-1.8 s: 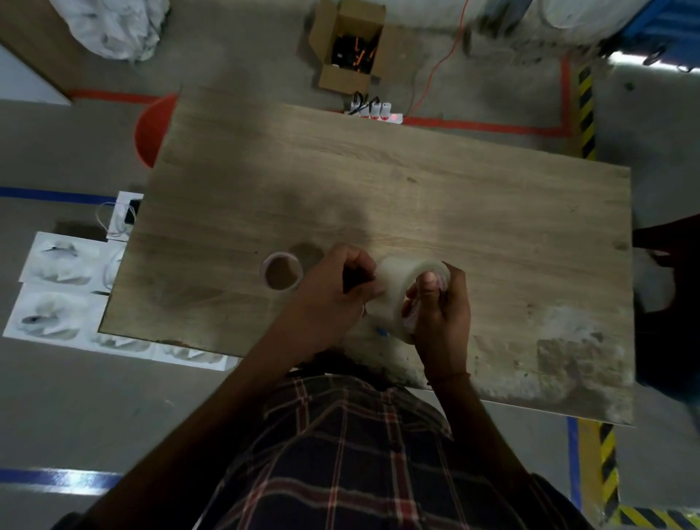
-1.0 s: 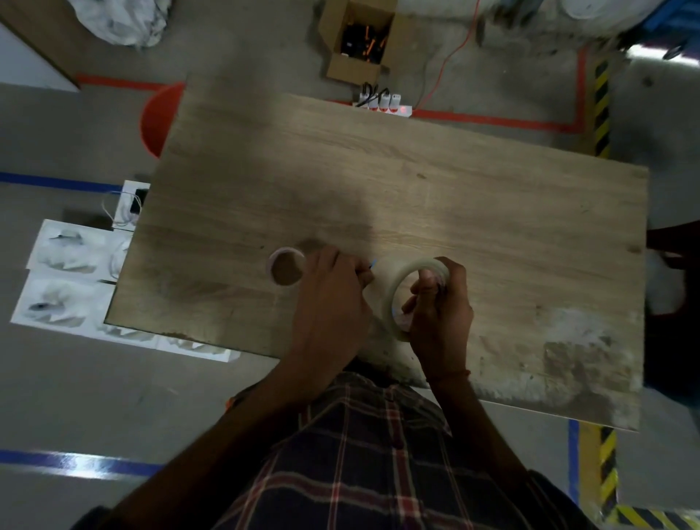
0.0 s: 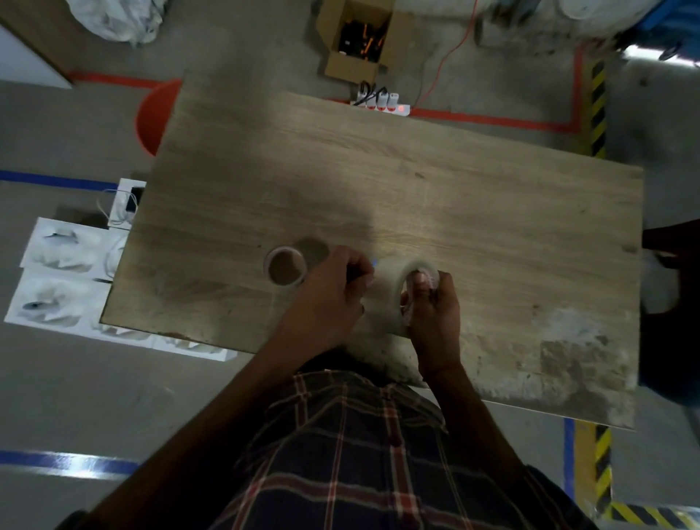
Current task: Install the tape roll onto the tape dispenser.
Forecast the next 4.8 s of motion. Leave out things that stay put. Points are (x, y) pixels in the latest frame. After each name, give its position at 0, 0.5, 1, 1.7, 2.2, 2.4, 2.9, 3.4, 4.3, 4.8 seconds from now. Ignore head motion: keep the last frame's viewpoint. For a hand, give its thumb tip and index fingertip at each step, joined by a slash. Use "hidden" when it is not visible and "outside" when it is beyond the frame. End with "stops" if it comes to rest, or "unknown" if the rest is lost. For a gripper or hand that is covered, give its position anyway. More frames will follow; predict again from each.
clear packing tape roll: (401, 294) (395, 299) (386, 306) (381, 312) (391, 312) (393, 308) (390, 292) (386, 288) (380, 301) (379, 310)
left hand: (370, 280)/(368, 274) (368, 283)/(373, 276) (363, 286)/(370, 266) (370, 287)/(370, 270) (374, 298)/(381, 259) (377, 299)/(383, 258) (358, 263)/(356, 247) (375, 294)/(366, 273) (350, 296)/(355, 297) (348, 300)/(347, 302)
right hand: (422, 273)/(414, 277) (418, 276)/(411, 282) (402, 273)/(391, 288) (395, 278)/(385, 301) (392, 279)/(386, 298) (395, 274)/(393, 293) (406, 271)/(395, 274) (412, 272)/(399, 268) (398, 289)/(386, 295) (380, 297)/(388, 291)

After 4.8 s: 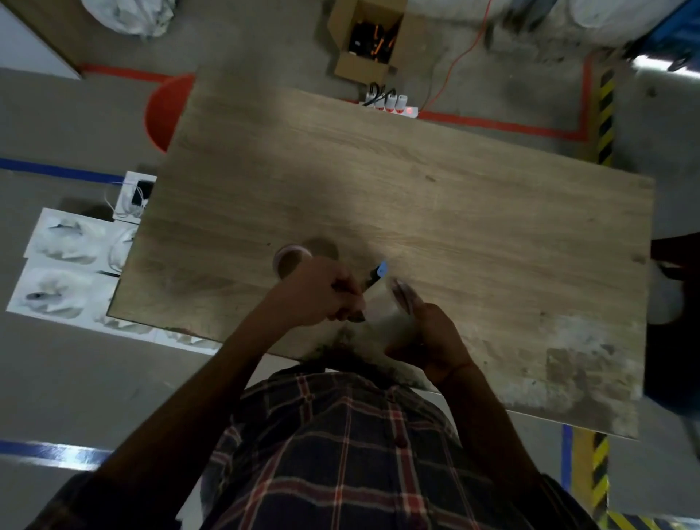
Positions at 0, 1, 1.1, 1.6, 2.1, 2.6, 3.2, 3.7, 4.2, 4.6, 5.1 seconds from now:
clear packing tape roll: (390, 313) (384, 313) (381, 309) (372, 305) (371, 307) (370, 299) (369, 308) (372, 301) (374, 295) (374, 295) (378, 282)
blue and black tape dispenser: (382, 278) (382, 278) (382, 278) (382, 278) (382, 278) (382, 278) (382, 278) (384, 279) (387, 273) (381, 268) (378, 258)
left hand: (361, 301)/(359, 303) (366, 328)/(362, 303) (355, 322)/(353, 308) (360, 303)/(355, 314) (360, 292)/(355, 295) (358, 273)/(350, 294) (350, 307)/(348, 301) (351, 301)/(343, 296) (350, 300)/(346, 289) (353, 292)/(349, 286) (354, 276)/(356, 276)
right hand: (391, 299)/(398, 293) (409, 302)/(404, 306) (405, 300)/(403, 303) (394, 303)/(397, 293) (389, 308)/(397, 312) (360, 326)/(390, 288) (382, 300)/(380, 306) (387, 305)/(390, 301) (392, 289)/(391, 296) (390, 287)/(387, 288) (394, 272)/(389, 280)

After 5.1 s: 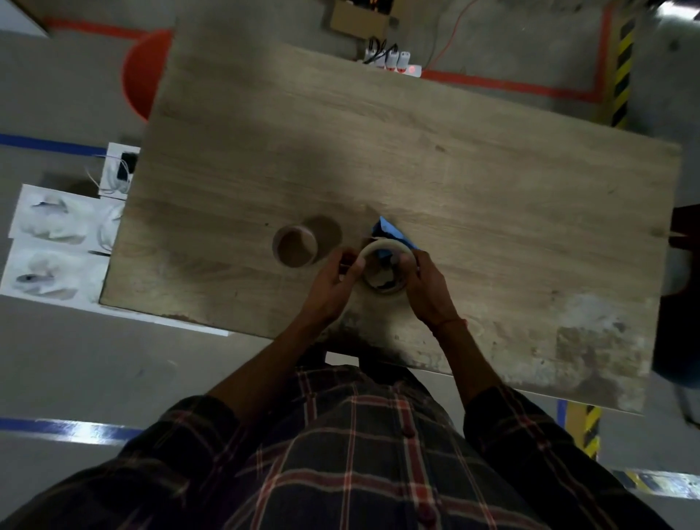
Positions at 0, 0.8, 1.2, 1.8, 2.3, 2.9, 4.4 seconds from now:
clear packing tape roll: (386, 266) (384, 266) (382, 267) (384, 276) stops
blue and black tape dispenser: (392, 245) (387, 247) (387, 247) (388, 251) (392, 253) (393, 255) (400, 258)
left hand: (361, 259)/(363, 260) (359, 260)/(358, 259) (358, 264)/(356, 264) (365, 273)/(355, 273) (368, 280)/(362, 273) (367, 269)/(358, 277) (366, 274)/(361, 261)
right hand: (403, 255)/(398, 262) (402, 254)/(399, 257) (399, 250)/(395, 254) (401, 260)/(398, 262) (405, 270)/(402, 252) (403, 266)/(394, 252) (393, 285)/(403, 274)

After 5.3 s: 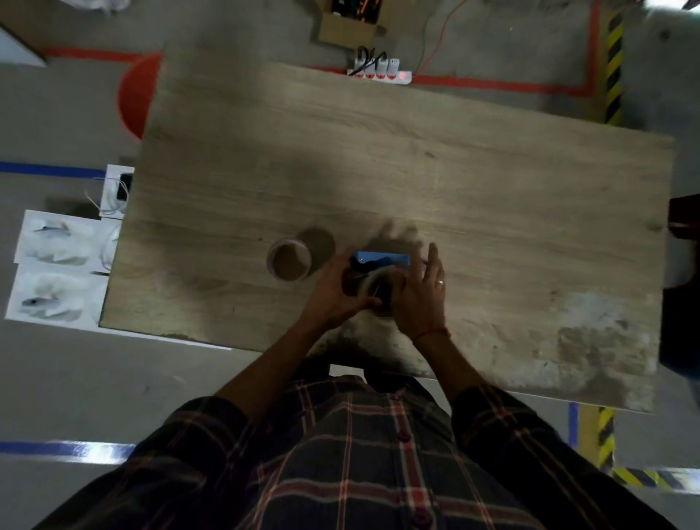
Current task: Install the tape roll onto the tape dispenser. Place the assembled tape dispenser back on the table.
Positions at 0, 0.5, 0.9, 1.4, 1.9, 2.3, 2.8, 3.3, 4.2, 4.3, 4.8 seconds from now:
clear packing tape roll: (385, 291) (386, 291) (388, 291) (386, 283) (381, 282) (383, 312) (382, 318) (370, 298) (363, 300) (367, 305) (361, 302)
blue and black tape dispenser: (381, 270) (382, 267) (380, 268) (378, 267) (378, 267) (376, 283) (384, 290) (383, 260) (372, 256) stops
left hand: (383, 304)/(359, 254) (373, 304)/(359, 251) (360, 302)/(358, 252) (360, 297)/(368, 253) (358, 289)/(362, 261) (375, 295)/(360, 289) (382, 324)/(371, 301) (379, 298)/(365, 275) (388, 295)/(365, 282) (390, 300)/(365, 282) (390, 309)/(364, 283)
right hand: (392, 271)/(412, 247) (383, 280)/(406, 251) (373, 282)/(407, 249) (376, 301)/(384, 275) (375, 288)/(378, 282) (377, 296)/(385, 296) (403, 294)/(393, 274) (413, 266)/(412, 241) (418, 264)/(410, 261) (430, 252)/(424, 254) (402, 281)/(402, 265)

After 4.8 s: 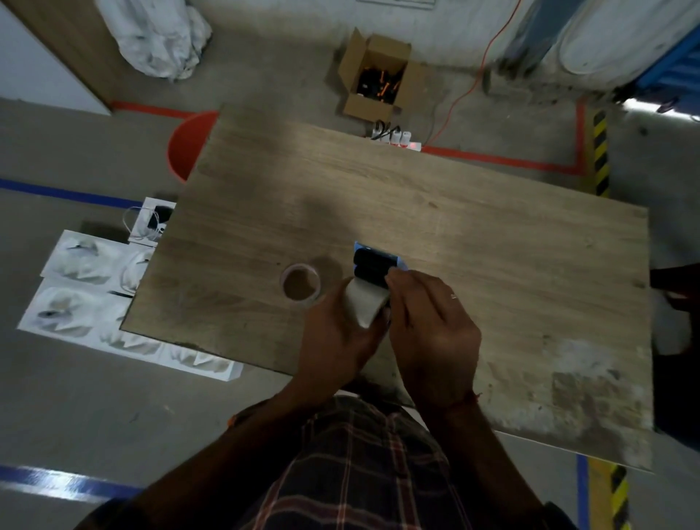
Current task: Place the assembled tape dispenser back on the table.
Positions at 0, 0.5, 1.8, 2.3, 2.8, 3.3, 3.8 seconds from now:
clear packing tape roll: (366, 304) (371, 317) (365, 313) (362, 286) (374, 285) (395, 282) (380, 287)
blue and black tape dispenser: (376, 269) (378, 283) (384, 277) (378, 249) (395, 264) (412, 265) (400, 273)
empty cardboard tape core: (300, 283) (300, 283) (300, 283) (300, 283) (300, 283) (300, 278) (314, 277)
left hand: (391, 313)/(370, 287) (390, 327)/(362, 284) (382, 313)/(366, 288) (360, 277)/(368, 272) (370, 266)/(382, 275) (312, 267)/(309, 271) (328, 293)/(310, 261)
right hand: (402, 284)/(403, 271) (387, 255)/(383, 258) (395, 258)/(387, 259) (400, 246)/(373, 251) (394, 274)/(387, 260) (406, 279)/(425, 263) (397, 288)/(406, 290)

